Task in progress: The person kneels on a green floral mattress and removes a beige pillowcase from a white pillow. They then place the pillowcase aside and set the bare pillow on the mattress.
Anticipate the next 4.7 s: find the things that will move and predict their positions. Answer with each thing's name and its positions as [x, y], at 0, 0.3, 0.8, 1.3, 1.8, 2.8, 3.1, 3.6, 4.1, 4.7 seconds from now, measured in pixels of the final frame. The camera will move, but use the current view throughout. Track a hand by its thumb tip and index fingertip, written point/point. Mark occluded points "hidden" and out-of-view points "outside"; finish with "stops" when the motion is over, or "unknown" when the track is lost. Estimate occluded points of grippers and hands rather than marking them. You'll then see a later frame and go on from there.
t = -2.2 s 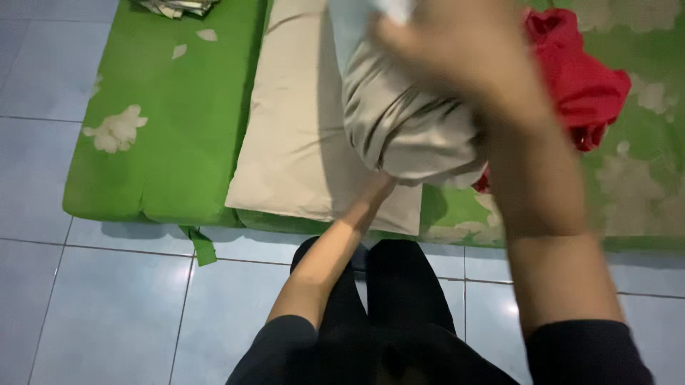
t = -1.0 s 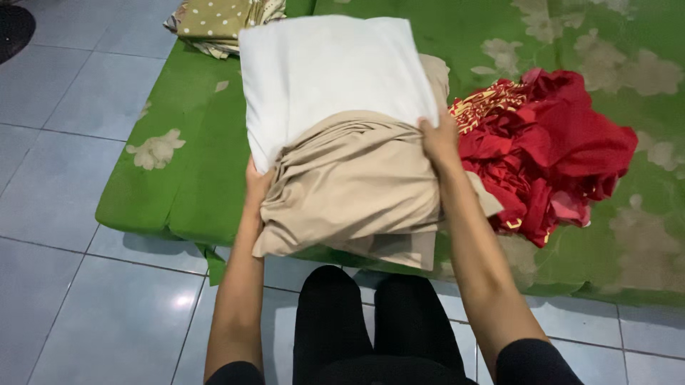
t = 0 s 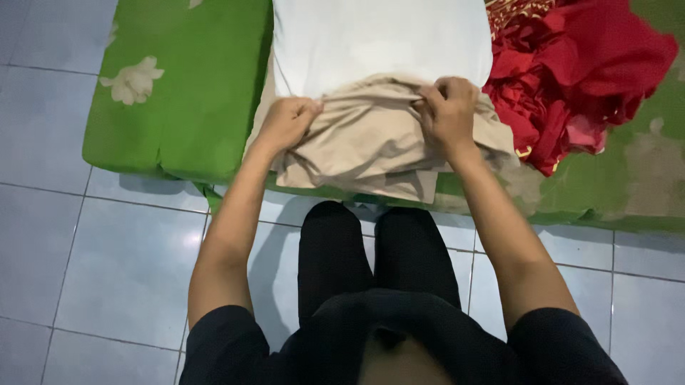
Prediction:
beige pillowcase: [375, 130] [385, 116] [383, 119] [382, 116] [386, 123] [386, 130] [384, 135] [374, 143] [362, 159] [386, 168]
left hand: [322, 105]/[310, 106] [340, 154]/[339, 147] [312, 169]/[315, 161] [329, 158]/[333, 147] [335, 163]/[340, 147] [348, 148]/[358, 133] [360, 155]/[370, 139] [308, 161]/[313, 136] [309, 165]/[296, 148] [324, 173]/[295, 147]
right hand: [412, 107]/[418, 93] [408, 152]/[414, 144] [466, 165]/[464, 151] [465, 156]/[471, 141] [459, 155]/[462, 141] [469, 146]/[476, 129] [475, 147]/[490, 130] [451, 150]/[463, 133] [407, 158]/[409, 131] [454, 145]/[501, 125]

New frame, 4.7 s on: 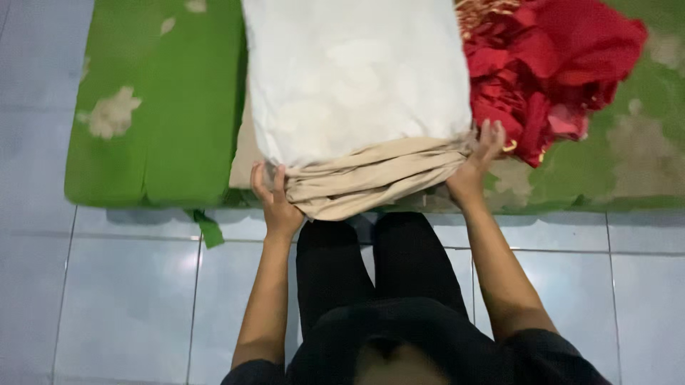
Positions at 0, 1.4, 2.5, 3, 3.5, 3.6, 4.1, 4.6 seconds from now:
white pillow: [359, 75] [384, 41] [352, 55] [274, 29] [164, 16] [155, 28] [159, 81] [146, 110]
beige pillowcase: [375, 176] hidden [564, 66] stops
left hand: [312, 189]/[280, 167] [415, 37]/outside [268, 21]/[252, 22] [153, 7]/[144, 2] [23, 4]/outside [13, 11]/outside [113, 64]/[86, 67] [218, 63]/[194, 53]

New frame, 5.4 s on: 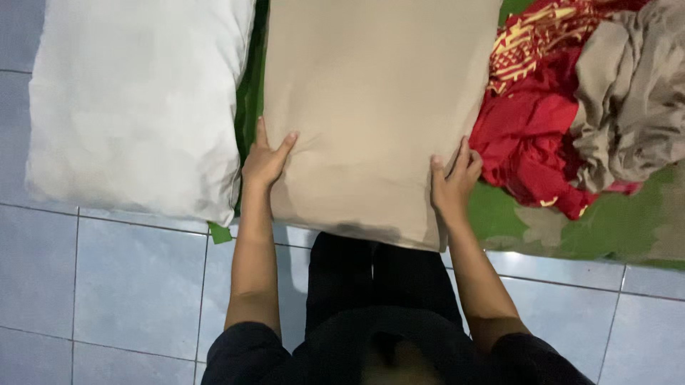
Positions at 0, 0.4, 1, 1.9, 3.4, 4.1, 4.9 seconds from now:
beige pillowcase: [372, 107] [365, 130] [367, 130] [376, 140] [378, 116] [374, 117] [368, 145]
left hand: [295, 138]/[257, 117] [330, 206]/[316, 172] [352, 177]/[350, 166] [384, 246]/[387, 235] [426, 177]/[410, 131] [402, 201]/[396, 167] [438, 266]/[450, 253]
right hand: [435, 161]/[468, 139] [449, 170]/[455, 167] [409, 210]/[420, 208] [450, 256]/[452, 259] [478, 245]/[447, 228] [479, 252]/[458, 239] [444, 265]/[474, 261]

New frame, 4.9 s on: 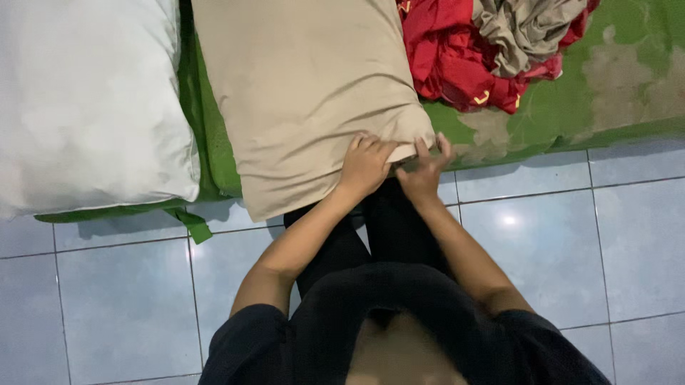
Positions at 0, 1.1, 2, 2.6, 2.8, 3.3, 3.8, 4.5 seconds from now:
beige pillowcase: [310, 96] [316, 108] [294, 92] [290, 84] [292, 85] [306, 90] [309, 89] [314, 100]
left hand: [390, 162]/[395, 145] [337, 194]/[324, 172] [277, 189]/[210, 181] [253, 172]/[231, 162] [246, 168]/[241, 163] [239, 161]/[233, 143] [241, 154]/[240, 150] [239, 188]/[240, 181]
right hand: [398, 165]/[418, 143] [369, 146]/[367, 139] [304, 158]/[296, 149] [269, 172]/[240, 167] [264, 178]/[244, 163] [270, 166]/[254, 138] [393, 124]/[383, 109] [409, 138]/[415, 119]

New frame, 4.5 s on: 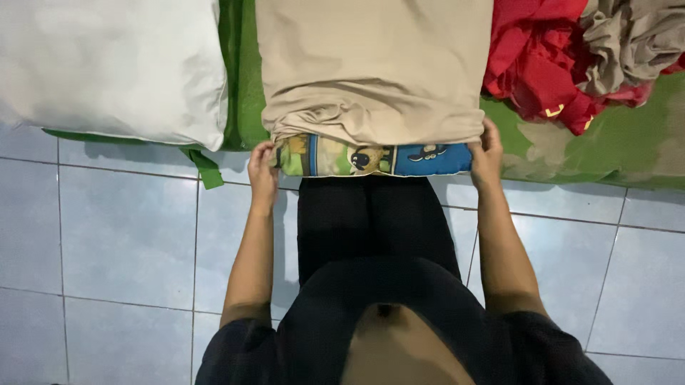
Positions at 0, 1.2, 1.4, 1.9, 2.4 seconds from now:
beige pillowcase: [375, 66] [375, 51] [372, 53] [370, 39] [372, 32]
cartoon sheep print pillow: [375, 158] [374, 147] [366, 152] [373, 126] [375, 133]
left hand: [268, 146]/[270, 138] [271, 95]/[265, 84] [330, 144]/[331, 127] [354, 160]/[360, 146] [320, 98]/[304, 65]
right hand: [467, 136]/[481, 115] [354, 185]/[337, 175] [437, 137]/[435, 110] [448, 61]/[446, 45] [463, 98]/[467, 85]

